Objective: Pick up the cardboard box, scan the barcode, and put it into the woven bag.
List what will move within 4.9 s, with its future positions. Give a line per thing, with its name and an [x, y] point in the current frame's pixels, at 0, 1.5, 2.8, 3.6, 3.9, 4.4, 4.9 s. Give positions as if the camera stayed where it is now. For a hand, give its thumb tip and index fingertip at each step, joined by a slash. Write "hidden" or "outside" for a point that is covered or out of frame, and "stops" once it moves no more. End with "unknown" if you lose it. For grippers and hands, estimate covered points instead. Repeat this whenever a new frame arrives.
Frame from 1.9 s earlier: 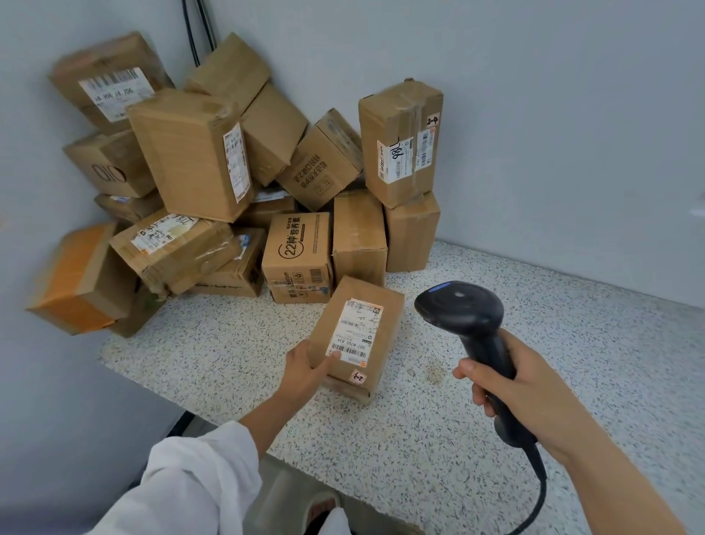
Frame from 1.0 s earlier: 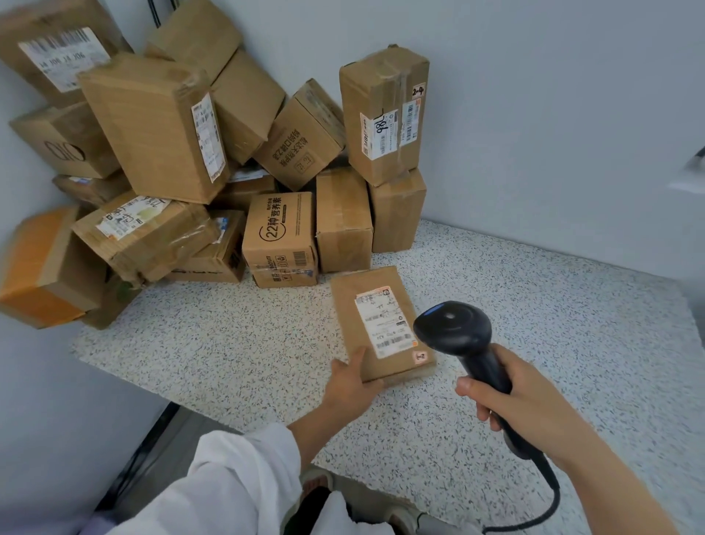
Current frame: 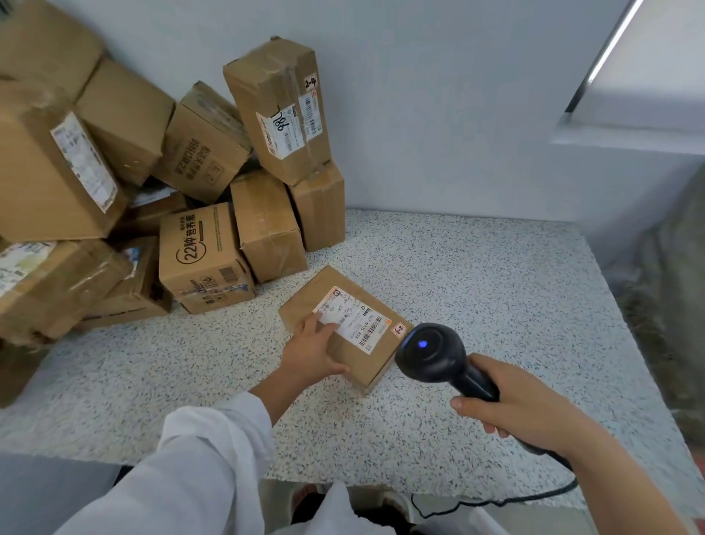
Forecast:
black handheld barcode scanner: [455, 370] [472, 343] outside hidden hidden outside outside
flat cardboard box with red characters: [347, 328] [373, 339] [651, 418] outside outside outside outside
left hand: [351, 366]/[335, 318] [337, 371]/[347, 289] [602, 483]/[608, 350] outside outside outside outside
right hand: [446, 401]/[450, 385] [456, 375]/[464, 362] outside unknown

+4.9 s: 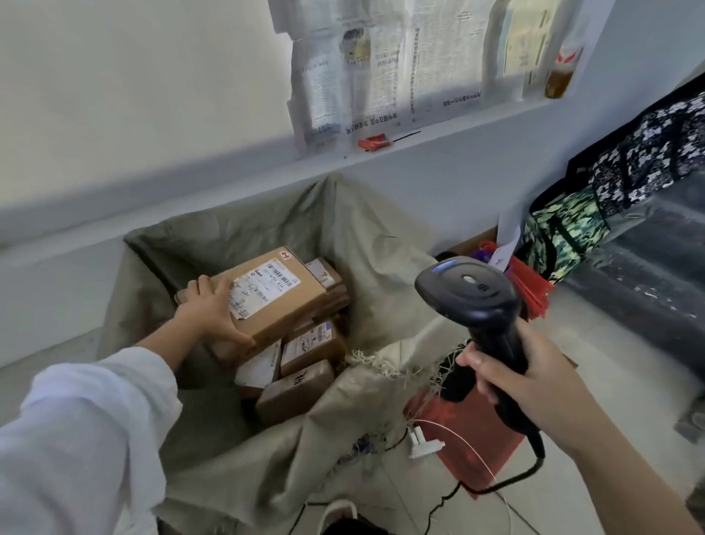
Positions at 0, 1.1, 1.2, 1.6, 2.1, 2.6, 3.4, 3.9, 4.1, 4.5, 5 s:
black handheld barcode scanner: [488, 321] [403, 261] [403, 258] [421, 277] [402, 352] outside hidden hidden hidden hidden hidden
left hand: [255, 340]/[229, 275] [249, 321]/[231, 291] [251, 320]/[234, 290] [251, 333]/[234, 321] [267, 419]/[252, 403] outside unknown
right hand: [460, 354]/[466, 349] [385, 287]/[387, 281] [384, 284]/[387, 277] [402, 306]/[405, 300] [392, 397]/[393, 388] outside unknown

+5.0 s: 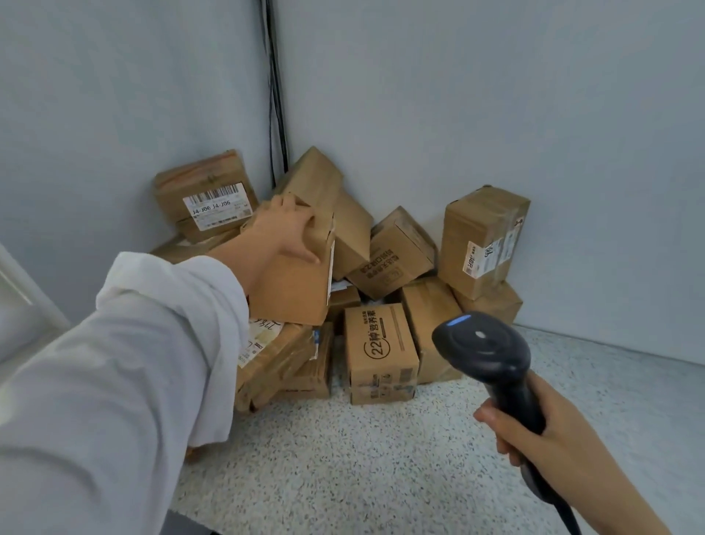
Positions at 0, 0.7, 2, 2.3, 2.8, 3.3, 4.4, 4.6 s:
black handheld barcode scanner: [501, 375] [510, 400] [551, 454] [551, 465] [513, 502] [507, 513] outside outside
tall cardboard box with white label: [290, 265] [275, 271] [417, 449] [416, 447] [419, 449] [419, 438] [420, 448] [443, 450]
left hand: [319, 261]/[313, 209] [282, 288]/[291, 203] [394, 516]/[352, 419] [385, 468]/[367, 419] [415, 485]/[381, 450] [412, 475]/[378, 447] [407, 492]/[383, 442] [433, 487]/[409, 437]
right hand: [474, 408]/[484, 399] [481, 436]/[489, 428] [526, 487]/[533, 482] [528, 499]/[536, 492] outside/[503, 530] outside outside outside

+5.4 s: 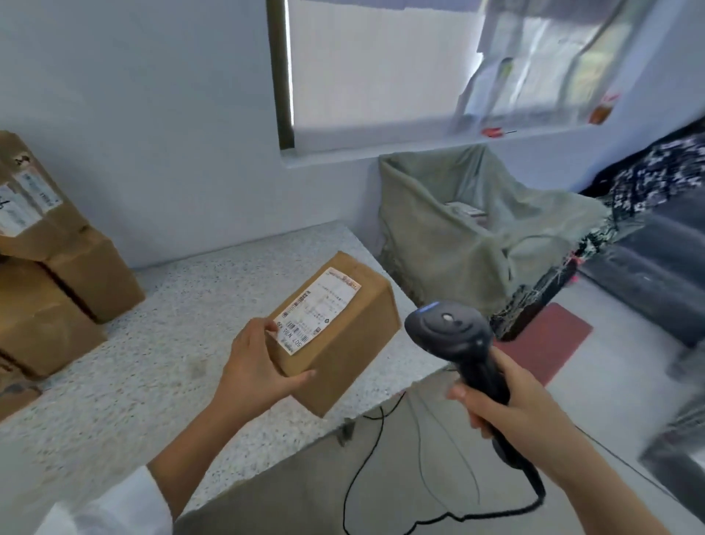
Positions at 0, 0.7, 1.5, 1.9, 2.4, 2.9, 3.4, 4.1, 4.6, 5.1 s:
black handheld barcode scanner: [468, 355] [636, 258] [637, 199] [615, 188] [591, 179] [593, 181] [592, 182] [611, 180] [603, 187] [528, 223]
tall cardboard box with white label: [332, 333] [482, 202] [519, 208] [498, 225] [496, 231] [490, 227] [491, 235] [480, 235] stops
left hand: [318, 372]/[279, 326] [478, 228]/[439, 177] [532, 196]/[493, 183] [502, 204]/[479, 203] [484, 202]/[465, 201] [478, 208]/[463, 194] [500, 244]/[488, 224] [517, 211]/[498, 204] [536, 210]/[514, 205] [457, 279]/[424, 273]
right hand: [446, 387]/[456, 382] [602, 280]/[616, 269] [624, 211]/[626, 207] [606, 198]/[609, 196] [582, 191]/[585, 187] [583, 194]/[586, 186] [580, 192]/[585, 189] [602, 193]/[603, 192] [599, 204]/[597, 200] [531, 248]/[525, 242]

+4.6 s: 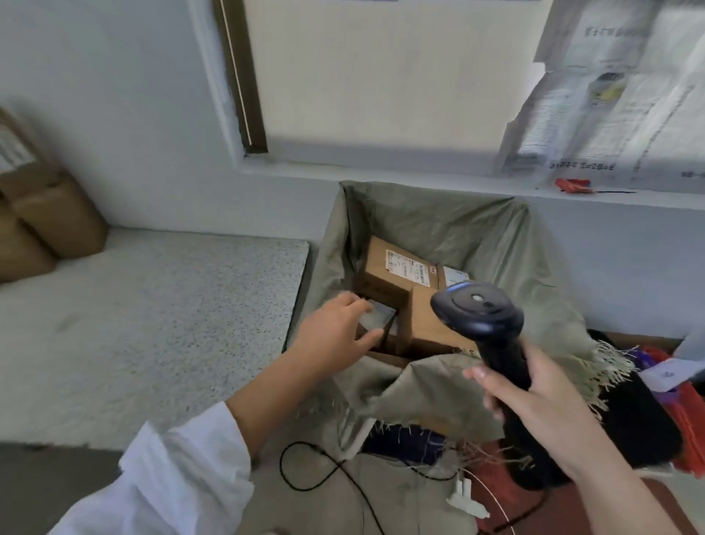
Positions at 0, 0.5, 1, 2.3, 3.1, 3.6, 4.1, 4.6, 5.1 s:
black handheld barcode scanner: [496, 336] [174, 332] outside outside outside outside outside outside outside
left hand: [385, 323]/[375, 300] [73, 362]/[72, 333] outside outside outside outside outside outside outside
right hand: [467, 365]/[472, 355] [149, 373]/[163, 359] outside outside outside outside outside outside outside

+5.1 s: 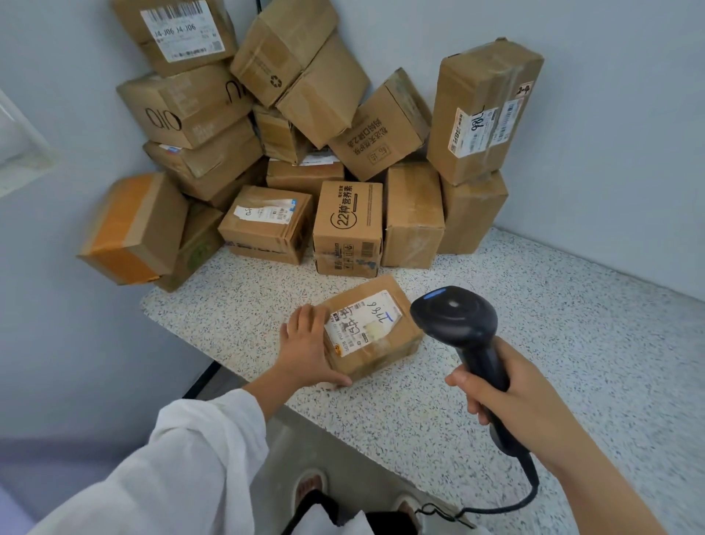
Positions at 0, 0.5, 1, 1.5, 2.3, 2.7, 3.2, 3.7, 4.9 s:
black handheld barcode scanner: [474, 344] [458, 374] [461, 383] [462, 386] [524, 415] [527, 507] outside hidden hidden
taped cardboard box with handwritten label: [363, 329] [390, 330] [390, 330] [391, 330] [399, 336] [423, 372] outside hidden hidden
left hand: [353, 380]/[325, 302] [395, 387]/[349, 313] [395, 387]/[348, 315] [393, 385]/[349, 315] [388, 378]/[364, 308] [369, 364]/[444, 299] [497, 494]/[634, 457] outside outside
right hand: [449, 372]/[453, 363] [435, 402]/[442, 390] [438, 408]/[444, 398] [438, 413]/[449, 399] [497, 445]/[506, 426] outside/[508, 507] outside unknown

